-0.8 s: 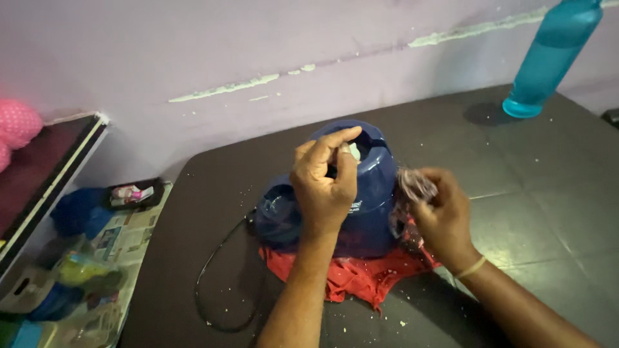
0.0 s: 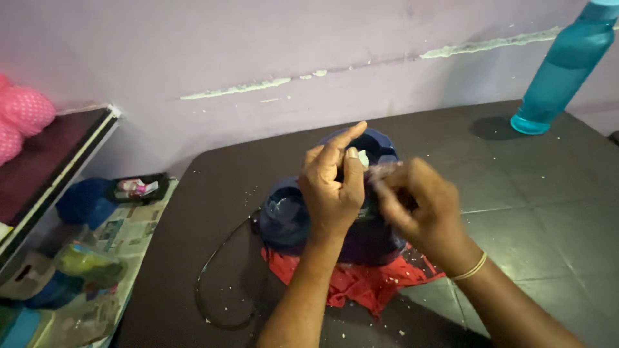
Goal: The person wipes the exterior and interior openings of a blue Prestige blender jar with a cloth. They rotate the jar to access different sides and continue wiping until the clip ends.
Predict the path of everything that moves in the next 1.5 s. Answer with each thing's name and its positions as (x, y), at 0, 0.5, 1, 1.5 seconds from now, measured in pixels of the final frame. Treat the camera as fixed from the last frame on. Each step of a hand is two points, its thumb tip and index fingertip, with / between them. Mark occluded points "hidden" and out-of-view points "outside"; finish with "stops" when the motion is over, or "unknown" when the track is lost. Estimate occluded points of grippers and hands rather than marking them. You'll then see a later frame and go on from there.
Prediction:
dark patterned wiping cloth: (381, 189) (405, 208) (409, 211) (413, 212)
right hand: (387, 193)/(398, 191) (412, 183)/(415, 189) (416, 180)/(414, 189) (411, 176)/(410, 186)

